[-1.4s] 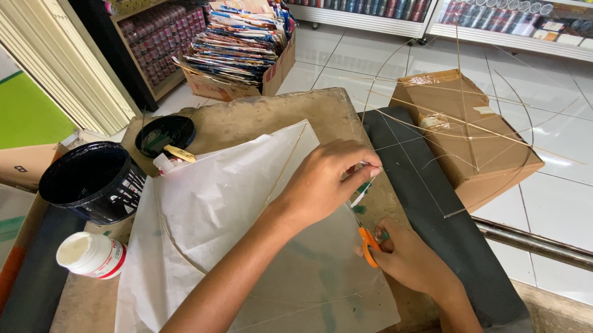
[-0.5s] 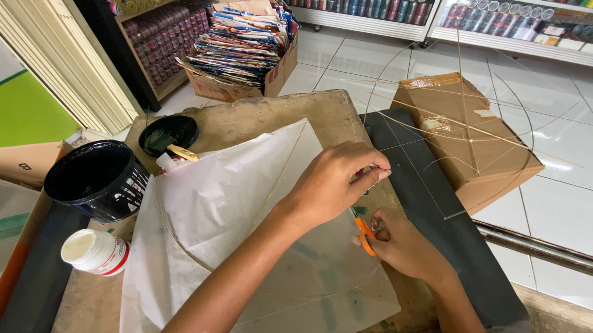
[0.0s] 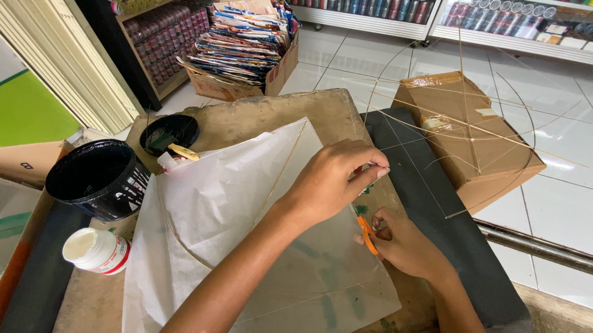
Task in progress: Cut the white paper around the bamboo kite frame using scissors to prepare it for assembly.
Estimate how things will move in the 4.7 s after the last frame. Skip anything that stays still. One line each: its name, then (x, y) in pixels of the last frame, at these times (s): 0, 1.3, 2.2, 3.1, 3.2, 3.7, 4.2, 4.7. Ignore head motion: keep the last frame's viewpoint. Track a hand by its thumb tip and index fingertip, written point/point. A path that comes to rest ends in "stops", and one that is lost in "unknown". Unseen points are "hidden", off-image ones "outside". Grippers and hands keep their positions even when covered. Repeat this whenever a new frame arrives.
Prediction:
orange-handled scissors: (365, 228) (360, 224) (360, 226) (356, 224) stops
right hand: (356, 238)/(377, 237) (357, 234)/(361, 228) (357, 236)/(360, 232) (354, 235)/(361, 226) stops

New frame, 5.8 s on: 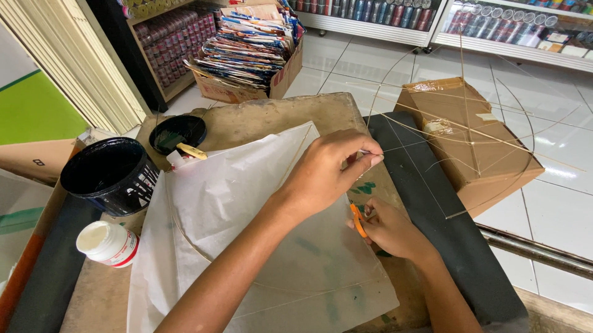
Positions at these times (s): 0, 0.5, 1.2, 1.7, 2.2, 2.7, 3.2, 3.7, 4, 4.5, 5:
orange-handled scissors: (356, 216) (354, 213) (352, 210) (354, 215) (348, 207) stops
thin white paper strip: (364, 154) (358, 164) (353, 160) (353, 162) (347, 153) (327, 144) (336, 142) (347, 142) stops
left hand: (375, 156)/(381, 155) (365, 141)/(372, 139) (361, 139)/(369, 137) (361, 143)/(366, 139) (354, 132)/(357, 133) (311, 113)/(310, 109) (328, 104)/(327, 102) (346, 114)/(344, 115) stops
right hand: (350, 222)/(361, 219) (352, 221)/(359, 218) (349, 218)/(355, 214) (354, 221)/(358, 220) (338, 214)/(359, 213) (348, 212)/(360, 213) (351, 216)/(368, 211) (343, 216)/(365, 214) (343, 211)/(361, 214) stops

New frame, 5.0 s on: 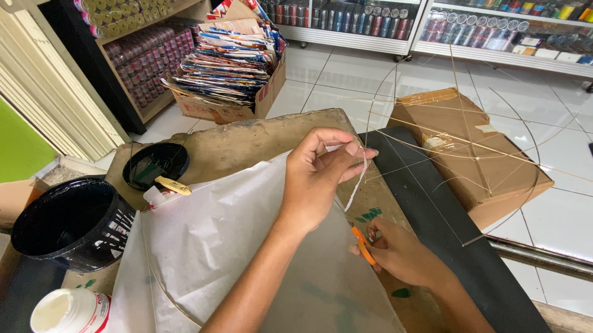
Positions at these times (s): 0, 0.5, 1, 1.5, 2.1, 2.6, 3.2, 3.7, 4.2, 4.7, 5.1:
thin white paper strip: (361, 177) (361, 176) (364, 177) (361, 176) (359, 175) (360, 176) (360, 174) (359, 174) (363, 176) (373, 171) (373, 172)
left hand: (353, 147)/(352, 145) (354, 147)/(350, 144) (356, 145)/(352, 145) (352, 144)/(349, 144) (352, 143)/(348, 142) (353, 145)/(350, 144) (351, 144)/(349, 142) (351, 144)/(347, 142) (354, 144)/(349, 142) (366, 147)/(359, 147) (363, 147)/(360, 147)
right hand: (351, 247)/(370, 248) (349, 244)/(367, 246) (345, 244)/(366, 243) (346, 244)/(366, 246) (347, 245)/(367, 246) (347, 245)/(367, 245) (347, 245)/(367, 247) (348, 245)/(367, 246) (347, 246)/(367, 246) (346, 239)/(367, 239) (343, 237)/(365, 238)

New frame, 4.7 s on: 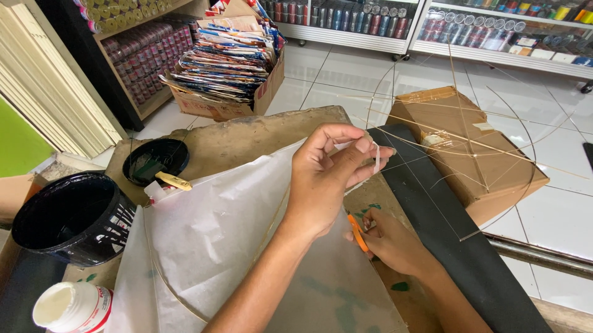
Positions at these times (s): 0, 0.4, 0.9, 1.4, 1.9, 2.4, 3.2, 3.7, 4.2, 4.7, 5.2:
orange-handled scissors: (355, 228) (352, 226) (353, 227) (354, 228) (361, 230) (359, 231) (351, 220) (351, 220) (353, 221) (353, 221) (353, 214)
right hand: (346, 233)/(367, 233) (343, 231)/(365, 233) (344, 232)/(364, 234) (346, 234)/(366, 235) (352, 235)/(372, 233) (350, 238)/(371, 236) (342, 227)/(365, 226) (343, 227)/(364, 227) (344, 229)/(366, 227) (345, 228)/(366, 226) (342, 220)/(367, 218)

